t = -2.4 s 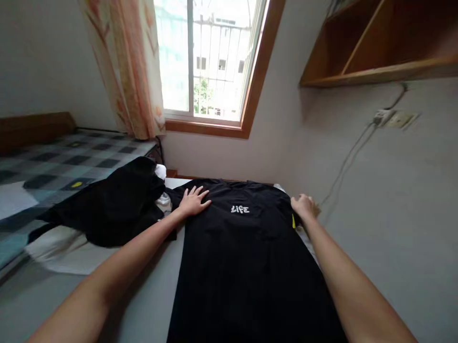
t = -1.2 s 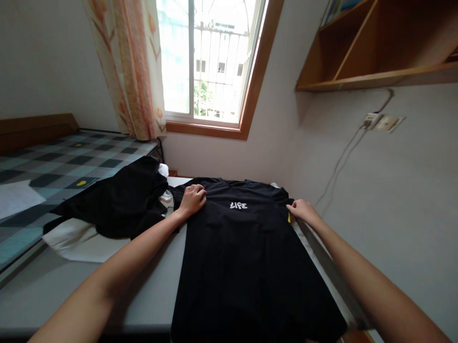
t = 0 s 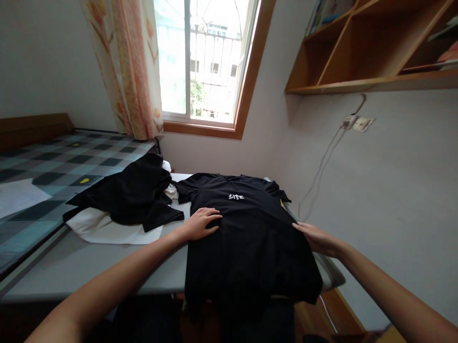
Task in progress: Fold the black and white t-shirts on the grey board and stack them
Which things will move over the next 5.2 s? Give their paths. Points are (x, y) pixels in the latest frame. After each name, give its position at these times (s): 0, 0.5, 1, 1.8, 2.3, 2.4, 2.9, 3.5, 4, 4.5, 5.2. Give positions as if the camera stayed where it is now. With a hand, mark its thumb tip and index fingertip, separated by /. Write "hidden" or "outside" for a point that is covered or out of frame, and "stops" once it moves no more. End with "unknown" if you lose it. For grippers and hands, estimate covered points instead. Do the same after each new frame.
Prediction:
black t-shirt with small LIFE print: (245, 233) (248, 240) (249, 241) (233, 227) stops
left hand: (218, 229)/(223, 218) (217, 228)/(223, 219) (217, 228)/(222, 220) (204, 244)/(205, 239) (213, 198)/(204, 187) (214, 200)/(203, 188) (209, 196)/(203, 186) (210, 199)/(210, 191) (210, 198)/(210, 192) (210, 199)/(210, 192) (208, 195)/(210, 191)
right hand: (287, 228)/(286, 233) (295, 260)/(301, 259) (307, 269)/(310, 272) (265, 215)/(266, 215) (243, 197)/(248, 192) unknown

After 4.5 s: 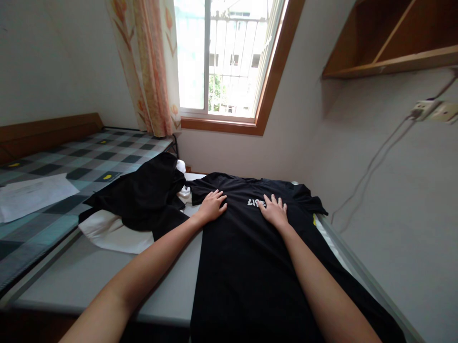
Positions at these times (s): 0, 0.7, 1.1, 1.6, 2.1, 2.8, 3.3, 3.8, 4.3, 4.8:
black Nike t-shirt: (147, 193) (147, 193) (148, 193) (157, 184) (205, 211) (224, 214) (238, 216) (235, 222) (232, 219) (232, 228)
left hand: (227, 205)/(227, 197) (225, 200)/(227, 196) (183, 166)/(174, 154) (169, 146)/(168, 142) (220, 203)/(224, 183) (205, 204)/(204, 200) (228, 191)/(219, 198) (235, 194)/(230, 206) (221, 184)/(222, 183) (245, 217)/(247, 211)
right hand: (259, 201)/(265, 195) (259, 202)/(265, 195) (260, 202)/(265, 195) (253, 200)/(255, 194) (235, 210)/(236, 189) (244, 205)/(252, 184) (264, 191)/(264, 189) (256, 198)/(256, 193) (257, 194)/(254, 186) (250, 204)/(248, 197)

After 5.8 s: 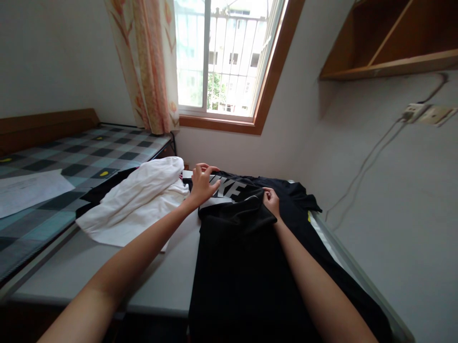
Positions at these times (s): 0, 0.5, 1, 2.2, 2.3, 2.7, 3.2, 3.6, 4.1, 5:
black Nike t-shirt: (233, 214) (233, 219) (229, 219) (226, 215) (226, 215) (226, 225) (226, 223) (221, 219) (218, 222) (223, 212)
left hand: (219, 181)/(218, 171) (238, 219)/(243, 205) (229, 196)/(230, 189) (208, 192)/(219, 188) (218, 193)/(228, 196) (245, 216)/(236, 220) (236, 207)/(239, 199) (227, 192)/(234, 186) (223, 190)/(249, 191) unknown
right hand: (262, 190)/(261, 190) (257, 190)/(254, 188) (238, 198)/(232, 198) (261, 195)/(261, 194) (261, 194)/(261, 193) (260, 195)/(260, 201) (245, 194)/(246, 189) (233, 208)/(239, 182) (236, 222)/(221, 216) (249, 211)/(251, 209)

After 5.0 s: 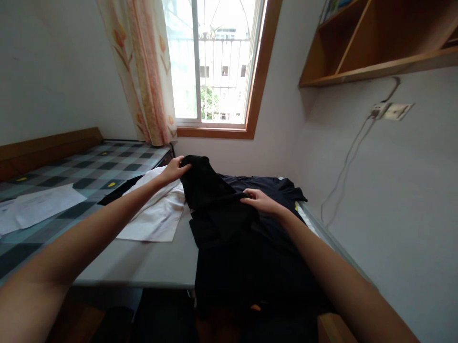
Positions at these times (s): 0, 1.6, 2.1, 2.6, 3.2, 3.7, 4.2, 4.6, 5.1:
black Nike t-shirt: (218, 205) (226, 225) (233, 181) (282, 215) (260, 247) (249, 226) (247, 228) (243, 226) (242, 225)
right hand: (239, 201)/(242, 201) (257, 228)/(251, 219) (275, 148)/(280, 146) (330, 142)/(322, 134) (276, 196)/(278, 197) (279, 158)/(278, 158) (264, 170)/(262, 170) (255, 174)/(258, 169) (255, 177)/(256, 169)

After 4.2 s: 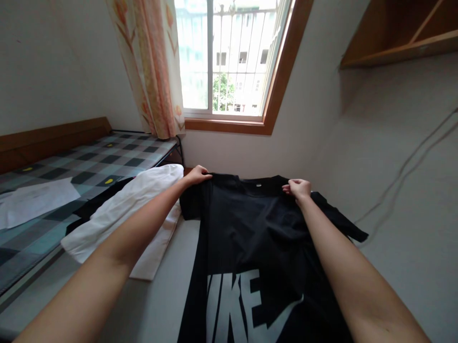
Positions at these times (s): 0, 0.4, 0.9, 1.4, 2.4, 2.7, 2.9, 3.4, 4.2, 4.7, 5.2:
black Nike t-shirt: (258, 259) (252, 252) (251, 252) (257, 255) (263, 265) (267, 271) (269, 277) (277, 306) outside hidden hidden
left hand: (213, 176)/(206, 179) (211, 174)/(202, 179) (205, 184)/(202, 177) (220, 202)/(221, 192) (218, 225)/(222, 226) (215, 262)/(222, 263) (211, 252)/(208, 254) (215, 263)/(214, 247) (205, 328)/(200, 301) outside/(203, 280) (196, 290)/(203, 269)
right hand: (286, 178)/(283, 178) (273, 181)/(277, 175) (272, 186)/(274, 175) unknown

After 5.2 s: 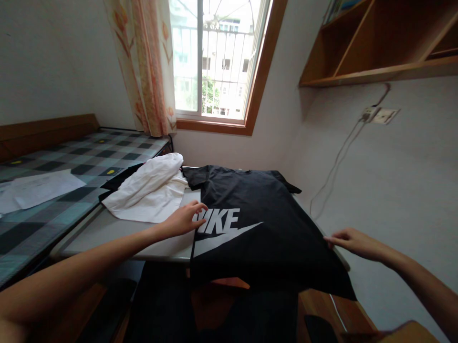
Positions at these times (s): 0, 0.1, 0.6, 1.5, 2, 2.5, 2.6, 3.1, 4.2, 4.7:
white t-shirt: (150, 189) (150, 189) (150, 189) (156, 189) (157, 164) (223, 172) (229, 202) (233, 207) (228, 206) (228, 206)
left hand: (205, 221)/(208, 212) (209, 214)/(212, 208) (216, 209)/(217, 198) (160, 178)/(152, 169) (151, 132)/(150, 139) (220, 160)/(213, 152) (224, 175)/(220, 168) (225, 197)/(227, 189) unknown
right hand: (322, 238)/(336, 249) (310, 228)/(318, 237) (246, 194)/(248, 188) (258, 197)/(262, 192) unknown

